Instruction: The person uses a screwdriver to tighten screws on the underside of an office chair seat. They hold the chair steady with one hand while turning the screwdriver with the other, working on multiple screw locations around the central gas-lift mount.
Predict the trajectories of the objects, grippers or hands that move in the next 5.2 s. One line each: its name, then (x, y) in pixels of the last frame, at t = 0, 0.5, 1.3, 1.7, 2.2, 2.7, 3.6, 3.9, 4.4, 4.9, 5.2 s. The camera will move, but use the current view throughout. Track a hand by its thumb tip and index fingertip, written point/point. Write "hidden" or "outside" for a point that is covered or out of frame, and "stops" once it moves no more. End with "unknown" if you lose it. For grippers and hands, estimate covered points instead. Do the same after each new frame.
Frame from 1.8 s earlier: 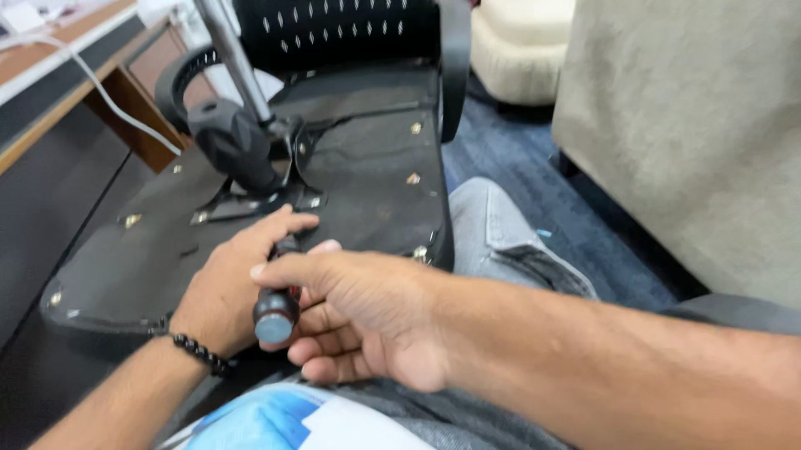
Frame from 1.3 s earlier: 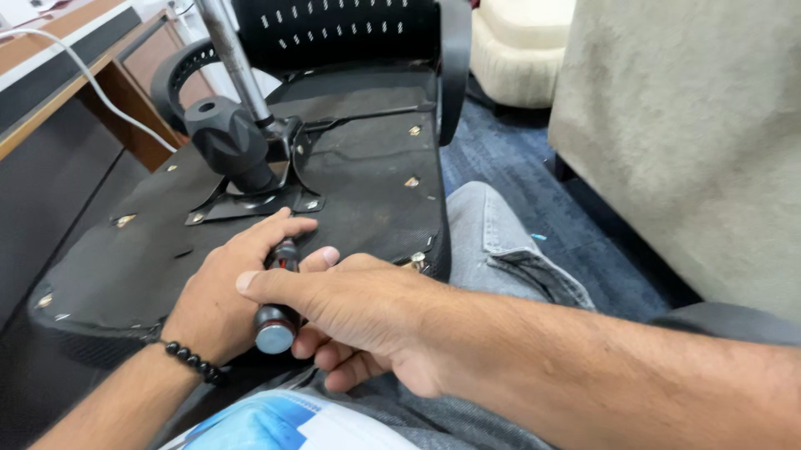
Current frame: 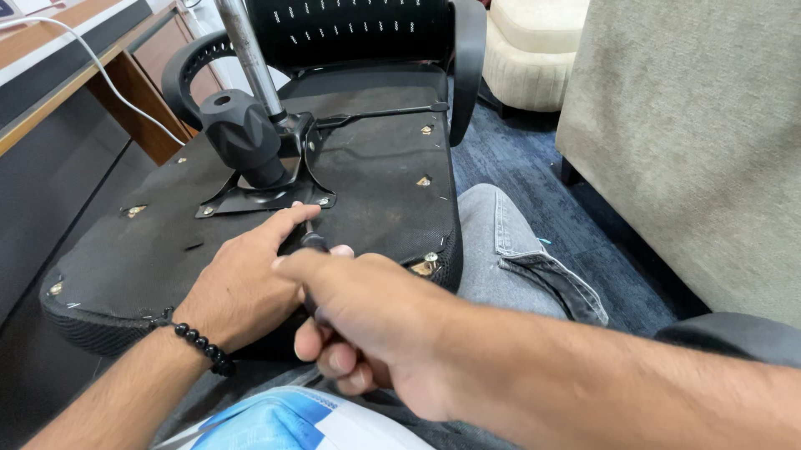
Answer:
black and red screwdriver: (314, 250) (301, 267) (296, 265) (283, 262) (283, 271) (293, 273) (282, 280) (286, 278) (294, 269) (290, 280) (292, 289)
left hand: (328, 262)/(315, 210) (351, 250)/(321, 205) (325, 283)/(317, 205) (320, 260)/(314, 217) (307, 298)/(316, 220) (322, 277)/(319, 216) (309, 294)/(320, 214) (319, 308)/(326, 214) (318, 299)/(328, 215) stops
right hand: (283, 264)/(306, 321) (247, 332)/(287, 368) (272, 365)/(244, 304) (231, 374)/(280, 284) (288, 352)/(255, 284) (293, 312)/(319, 249) (284, 328)/(286, 271) (300, 346)/(251, 259) (300, 362)/(262, 285) (279, 381)/(300, 308) (245, 378)/(279, 294)

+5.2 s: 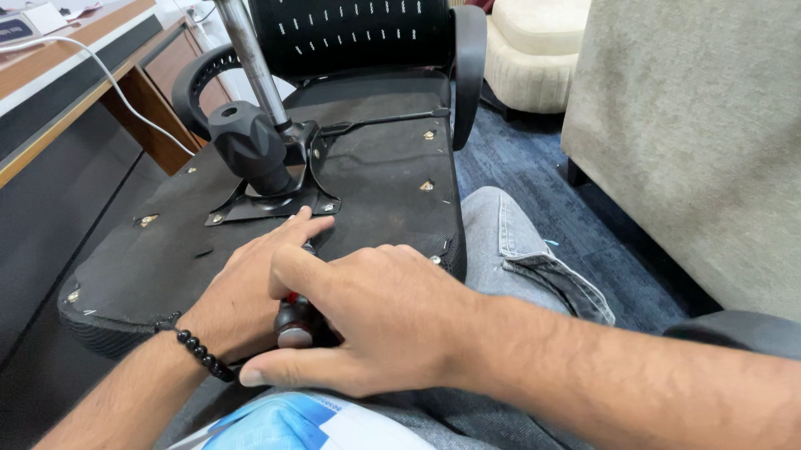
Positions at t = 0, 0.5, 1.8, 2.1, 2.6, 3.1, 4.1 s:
black and red screwdriver: (298, 292) (295, 282) (293, 285) (295, 285) (294, 288) (309, 276) (298, 286)
left hand: (329, 299)/(328, 220) (321, 303)/(328, 218) (325, 315)/(331, 232) (315, 307)/(334, 226) (323, 307)/(333, 227) (322, 294)/(335, 224) (320, 292)/(329, 224)
right hand: (252, 380)/(285, 297) (267, 359)/(304, 292) (306, 325)/(294, 267) (294, 336)/(294, 298) (303, 331)/(275, 284) (305, 345)/(282, 287) (289, 375)/(293, 281)

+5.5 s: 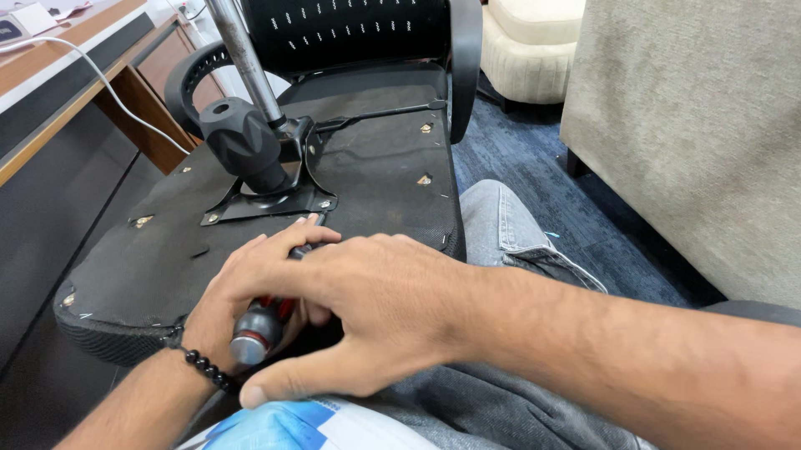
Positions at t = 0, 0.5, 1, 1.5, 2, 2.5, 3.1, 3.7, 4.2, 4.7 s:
black and red screwdriver: (280, 295) (276, 260) (313, 230) (292, 207) (309, 221) (312, 239) (311, 213) (299, 213) (289, 236) (294, 224)
left hand: (329, 301)/(347, 238) (304, 269)/(292, 238) (308, 243)/(301, 213) (299, 221)/(308, 190) (313, 231)/(308, 193) (323, 256)/(322, 198) (278, 193)/(295, 212) (289, 186)/(304, 219) (300, 203)/(309, 220) (275, 216)/(291, 226)
right hand: (265, 398)/(232, 299) (255, 313)/(301, 255) (271, 230)/(348, 241) (268, 239)/(325, 223) (299, 245)/(323, 213) (283, 278)/(307, 298) (298, 233)/(290, 253) (294, 215)/(281, 232) (286, 288)/(323, 244) (295, 295)/(272, 254)

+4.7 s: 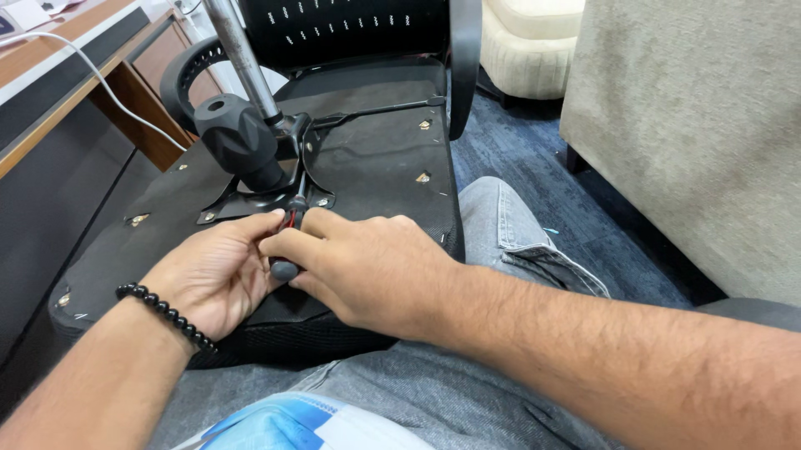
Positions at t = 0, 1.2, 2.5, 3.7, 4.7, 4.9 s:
left hand: (273, 212)/(290, 222) (275, 209)/(289, 227) (279, 214)/(289, 226) (295, 209)/(298, 236) (285, 209)/(277, 250) (289, 209)/(283, 253)
right hand: (294, 292)/(270, 250) (299, 299)/(268, 253) (291, 298)/(273, 251) (287, 280)/(290, 258) (281, 303)/(296, 243) (282, 308)/(264, 254)

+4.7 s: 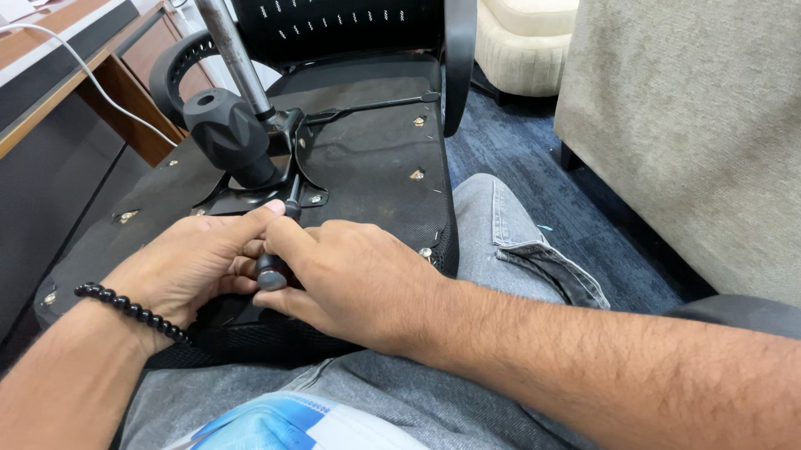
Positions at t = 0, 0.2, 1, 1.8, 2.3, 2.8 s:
left hand: (275, 209)/(267, 250) (279, 209)/(273, 254) (280, 214)/(276, 262) (282, 201)/(277, 266) (284, 209)/(271, 261) (283, 204)/(278, 267)
right hand: (270, 305)/(286, 244) (270, 311)/(252, 255) (274, 304)/(286, 246) (275, 307)/(291, 261) (274, 313)/(282, 252) (268, 312)/(242, 246)

